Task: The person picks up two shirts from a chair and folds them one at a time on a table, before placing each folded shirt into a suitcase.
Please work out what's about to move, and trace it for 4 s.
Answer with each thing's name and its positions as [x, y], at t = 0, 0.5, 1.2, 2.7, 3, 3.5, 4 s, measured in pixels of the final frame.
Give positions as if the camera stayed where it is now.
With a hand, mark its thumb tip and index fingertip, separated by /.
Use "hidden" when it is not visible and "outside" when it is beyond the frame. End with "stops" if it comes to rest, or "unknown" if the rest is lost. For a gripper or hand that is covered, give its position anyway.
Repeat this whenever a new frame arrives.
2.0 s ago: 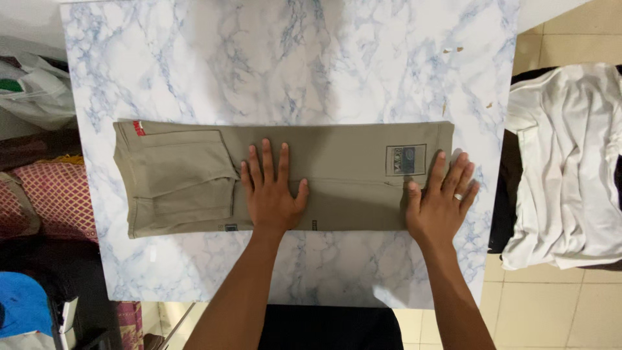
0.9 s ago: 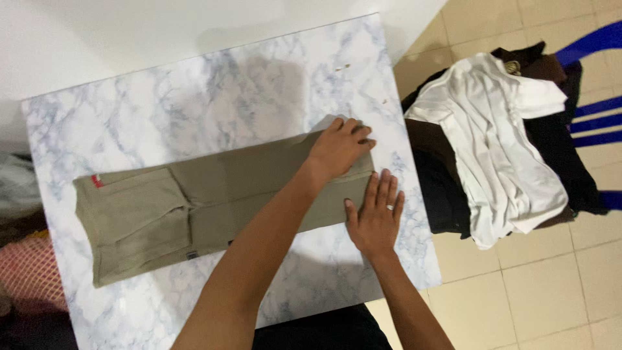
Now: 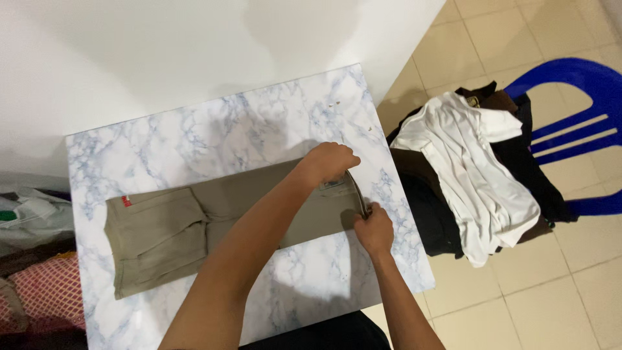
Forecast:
khaki printed T-shirt: [233, 220] [211, 230] [200, 230] [193, 227] stops
left hand: [336, 171]/[345, 167] [293, 172]/[301, 170] [216, 203]/[220, 197] [236, 217]/[220, 181] [237, 224]/[219, 189] [232, 244]/[221, 213] [229, 293]/[220, 255]
right hand: [357, 216]/[367, 209] [312, 236]/[321, 217] [227, 262]/[228, 248] [249, 195]/[260, 167] [245, 207]/[262, 179] [254, 225]/[271, 199] [259, 272]/[276, 244]

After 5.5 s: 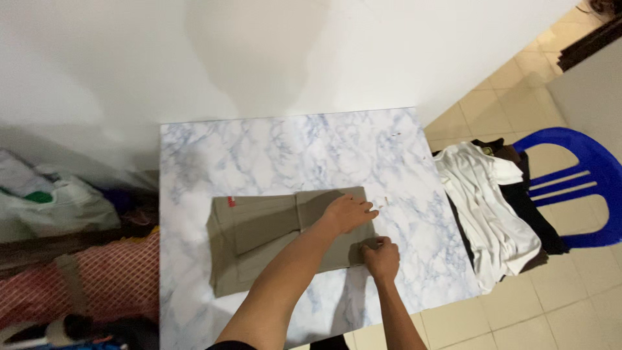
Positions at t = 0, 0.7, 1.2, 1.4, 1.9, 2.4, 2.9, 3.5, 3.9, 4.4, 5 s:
khaki printed T-shirt: [294, 238] [290, 234] [261, 238] [258, 241] [264, 242] [271, 236] [300, 231] stops
left hand: [351, 223]/[374, 214] [336, 182]/[352, 177] [212, 220]/[228, 210] [217, 235]/[227, 222] [227, 224]/[219, 227] [294, 182]/[283, 174] [340, 206]/[334, 180] [271, 236]/[261, 214] [271, 234]/[259, 211] [308, 214]/[307, 188] [336, 222]/[323, 186]
right hand: [366, 247]/[378, 241] [361, 230]/[367, 225] [227, 281]/[231, 270] [216, 295]/[222, 278] [239, 282]/[247, 256] [294, 253]/[308, 241] [373, 233]/[384, 228] [334, 223]/[344, 202] [333, 222]/[345, 201] [338, 215]/[350, 195] [348, 208]/[361, 188]

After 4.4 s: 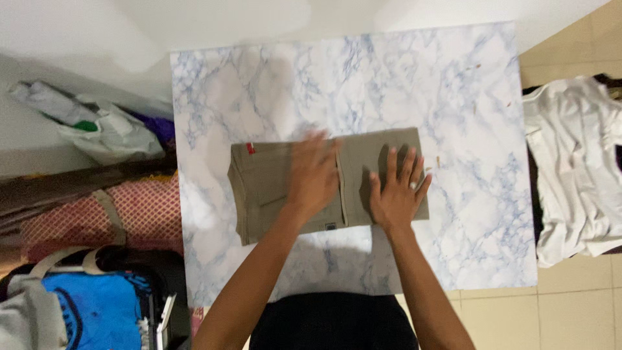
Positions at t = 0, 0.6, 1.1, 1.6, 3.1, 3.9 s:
khaki printed T-shirt: [330, 184] [330, 184] [330, 184] [330, 184] [372, 169] [324, 175]
left hand: [336, 171]/[337, 140] [370, 182]/[360, 136] [372, 181]/[366, 132] [405, 144]/[418, 121] [433, 99]/[442, 94] [280, 142]/[278, 114]
right hand: [373, 176]/[393, 152] [386, 167]/[408, 143] [392, 179]/[409, 154] [399, 172]/[416, 149] [447, 193]/[467, 179] [284, 220]/[288, 201]

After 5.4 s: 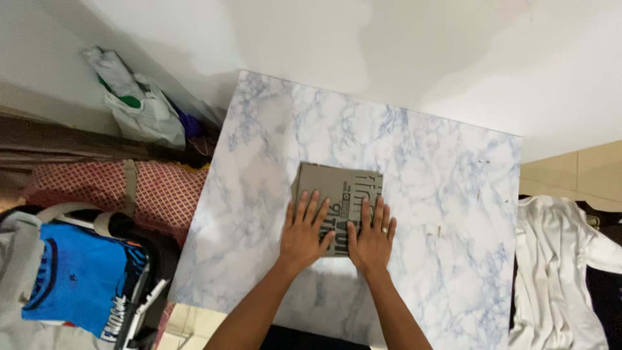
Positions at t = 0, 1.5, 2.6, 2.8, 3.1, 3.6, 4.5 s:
khaki printed T-shirt: [336, 209] [336, 248] [313, 207] [313, 218] [316, 221] [316, 221] [325, 208]
left hand: [335, 227]/[325, 193] [354, 212]/[363, 186] [276, 246]/[286, 241] [274, 259]/[285, 252] [297, 227]/[279, 202] [300, 226]/[285, 198] [302, 233]/[266, 210]
right hand: [350, 217]/[366, 193] [383, 259]/[387, 256] [353, 246]/[354, 235] [352, 264]/[354, 249] [331, 213]/[341, 188] [334, 208]/[341, 183] [350, 205]/[377, 189]

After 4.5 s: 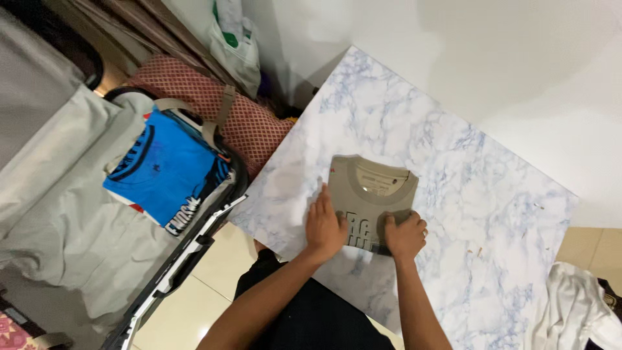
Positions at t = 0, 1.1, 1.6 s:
khaki printed T-shirt: [370, 205] [293, 188] [176, 192]
left hand: [343, 217]/[322, 183] [267, 227]/[255, 175] [169, 237]/[140, 195]
right hand: [388, 214]/[415, 211] [345, 185]/[352, 132] [223, 171]/[199, 137]

